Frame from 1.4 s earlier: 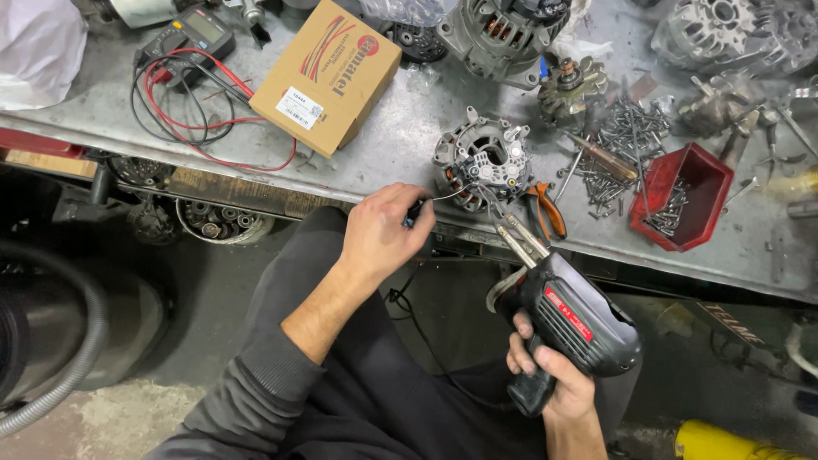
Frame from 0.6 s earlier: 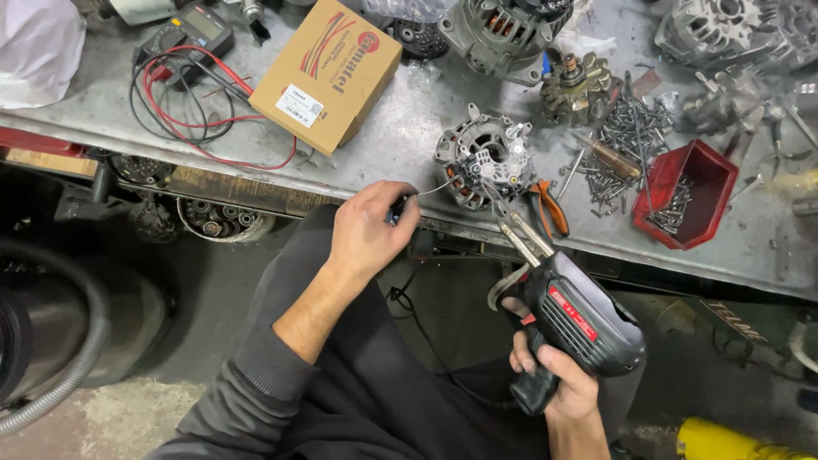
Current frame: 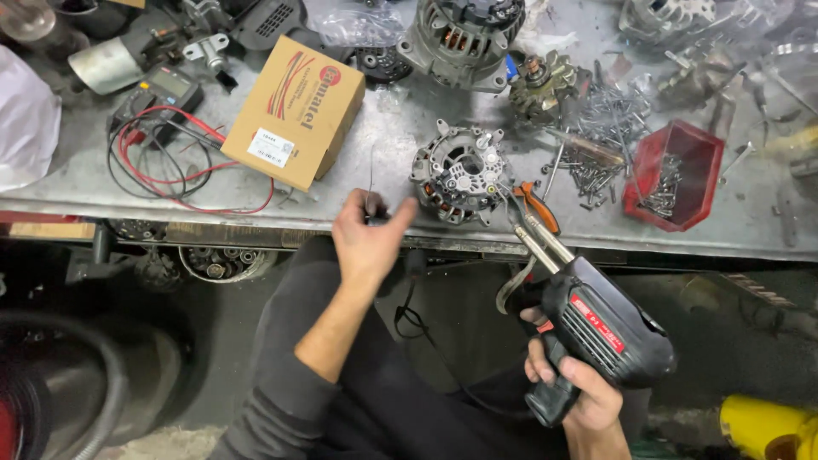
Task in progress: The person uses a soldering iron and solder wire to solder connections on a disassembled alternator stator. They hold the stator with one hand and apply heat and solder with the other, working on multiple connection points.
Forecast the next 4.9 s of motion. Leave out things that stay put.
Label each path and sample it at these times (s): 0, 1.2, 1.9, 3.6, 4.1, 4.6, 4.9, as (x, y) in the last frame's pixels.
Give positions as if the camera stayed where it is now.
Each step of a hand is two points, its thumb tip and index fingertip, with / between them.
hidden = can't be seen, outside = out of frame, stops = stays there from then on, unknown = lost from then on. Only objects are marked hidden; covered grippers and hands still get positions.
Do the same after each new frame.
black soldering gun: (598, 326) (634, 332) (643, 325) hidden hidden (631, 325) (621, 322)
blue spool of solder wire: (374, 211) (409, 203) hidden (388, 160) (406, 166) (405, 206) (403, 211)
alternator stator housing with white rectifier: (461, 172) (461, 172) (488, 177) (482, 161) stops
left hand: (407, 202)/(380, 204) (451, 219)/(414, 195) (453, 185)/(461, 175) (414, 129)/(386, 137) (427, 131)/(414, 143) (431, 158)/(421, 168) (427, 183)/(418, 184)
right hand: (572, 368)/(545, 307) (604, 379)/(576, 317) (618, 370)/(583, 321) unknown

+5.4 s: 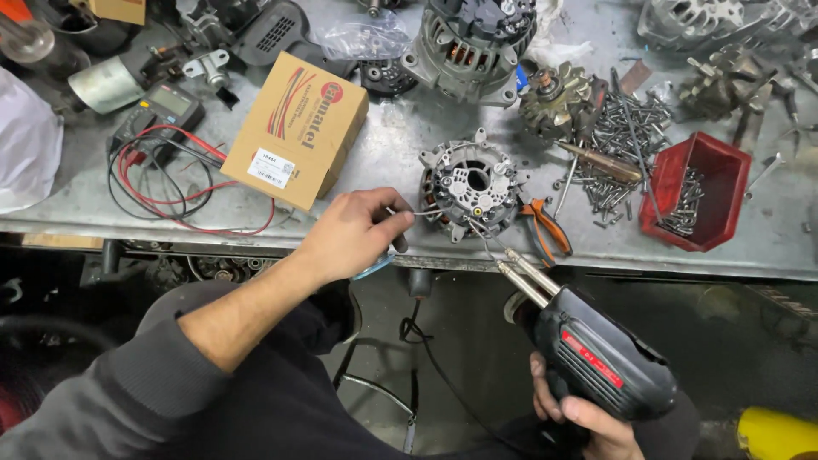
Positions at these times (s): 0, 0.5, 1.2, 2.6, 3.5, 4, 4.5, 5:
black soldering gun: (597, 355) (588, 357) (612, 364) outside (580, 378) (581, 376) (572, 367) (564, 366)
blue spool of solder wire: (378, 258) (379, 261) hidden (379, 318) (357, 243) (360, 247) (367, 255) (370, 259)
left hand: (407, 214)/(403, 213) (410, 223)/(406, 223) (402, 338)/(421, 322) (409, 329)/(409, 309) (382, 196)/(385, 194) (393, 200)/(385, 200) (395, 206)/(388, 205) (400, 216)/(392, 210)
right hand: (571, 408)/(544, 350) (558, 406)/(544, 343) (580, 417)/(564, 344) outside/(678, 444) (534, 419)/(545, 366) (531, 416)/(540, 359) (529, 417)/(534, 343) (524, 414)/(525, 344)

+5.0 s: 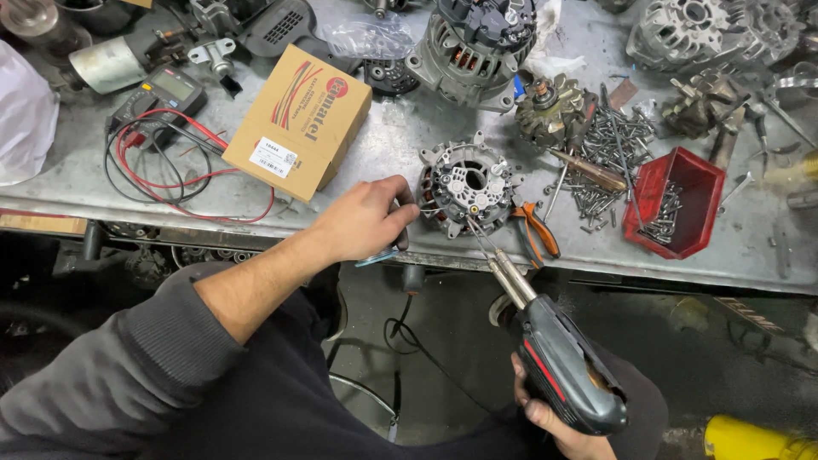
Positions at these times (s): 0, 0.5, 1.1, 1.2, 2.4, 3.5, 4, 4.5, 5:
left hand: (413, 212)/(404, 206) (417, 215)/(406, 208) (418, 216)/(408, 208) (419, 216)/(408, 207) (421, 215)/(412, 206) (425, 215)/(418, 205) stops
right hand: (526, 406)/(527, 340) (521, 405)/(519, 350) (524, 404)/(521, 353) (522, 405)/(521, 349) (523, 406)/(523, 345) (529, 406)/(528, 340) (531, 404)/(530, 335) (542, 400)/(533, 329) (540, 399)/(532, 329)

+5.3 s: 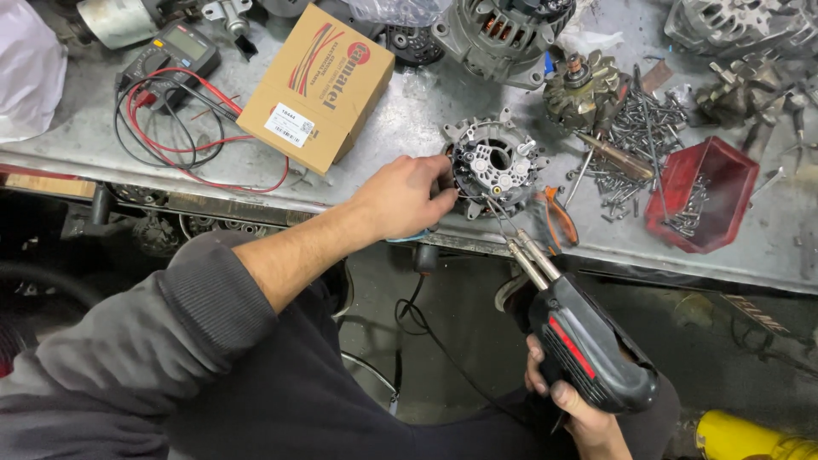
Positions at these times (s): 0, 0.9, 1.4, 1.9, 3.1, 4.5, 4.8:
black soldering gun: (591, 342) (589, 343) (589, 341) (587, 341) (647, 354) (678, 364) (677, 357)
blue spool of solder wire: (408, 234) (408, 236) (406, 232) (408, 230) (393, 157) (373, 167) (373, 167)
alternator stator housing with white rectifier: (492, 164) (492, 164) (492, 164) (492, 164) (492, 164) (506, 164) (512, 166)
left hand: (451, 195)/(441, 184) (449, 198)/(440, 187) (447, 194)/(439, 184) (449, 192)/(442, 182) (404, 157)/(390, 148) (489, 208)/(524, 111) (509, 207)/(545, 110)
right hand: (556, 390)/(551, 317) (559, 392)/(546, 322) (559, 391)/(547, 320) (559, 390)/(546, 320) (618, 401)/(582, 331) (648, 396)/(609, 331) (645, 396)/(630, 321)

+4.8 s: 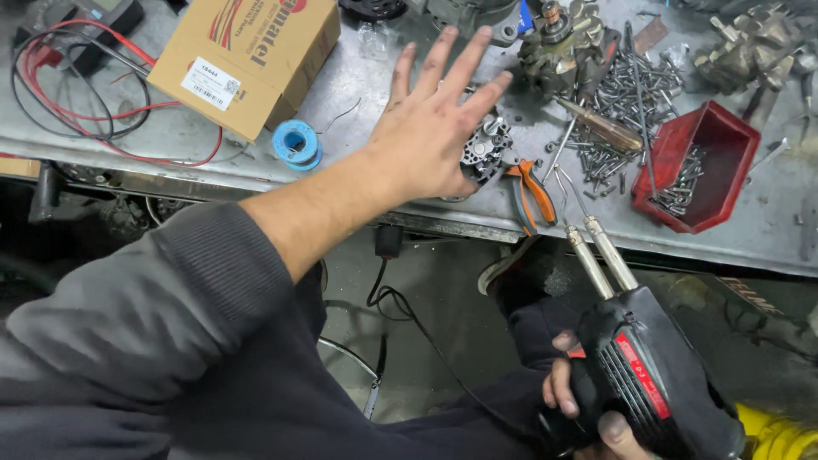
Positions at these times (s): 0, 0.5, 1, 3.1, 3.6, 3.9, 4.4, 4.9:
black soldering gun: (647, 368) (646, 368) (644, 365) hidden hidden hidden (618, 371) (614, 358)
blue spool of solder wire: (297, 144) (297, 144) (297, 144) (297, 144) (297, 144) (297, 144) (297, 144) (326, 153)
alternator stator housing with white rectifier: (465, 143) (463, 153) (468, 152) (477, 158) (476, 157) (473, 154) (447, 146) (447, 146)
left hand: (463, 191)/(501, 73) (481, 192)/(512, 67) (436, 201)/(520, 92) (427, 215)/(423, 126) (431, 207)/(425, 127) (445, 225)/(432, 108) (385, 159)/(401, 64) (319, 144)/(317, 132)

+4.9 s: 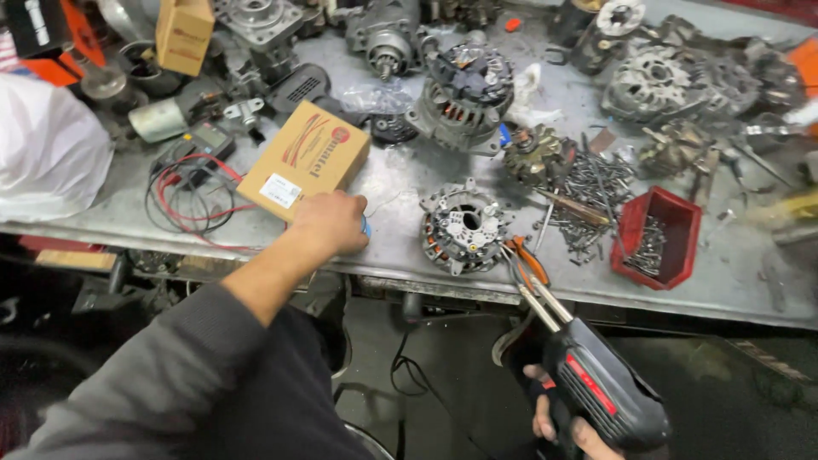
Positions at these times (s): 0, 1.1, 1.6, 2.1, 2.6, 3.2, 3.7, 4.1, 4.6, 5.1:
black soldering gun: (598, 381) (577, 367) (565, 365) (558, 364) (556, 362) stops
blue spool of solder wire: (364, 229) (390, 244) (365, 262) (364, 253) (368, 253) stops
left hand: (354, 225)/(352, 217) (403, 260)/(400, 248) (387, 255)/(388, 252) (397, 244)/(395, 241) (399, 243)/(398, 241) stops
right hand: (573, 424)/(543, 364) (567, 415)/(536, 355) (550, 418)/(533, 343) (544, 410)/(528, 343) (541, 409)/(527, 341) (539, 409)/(524, 344) stops

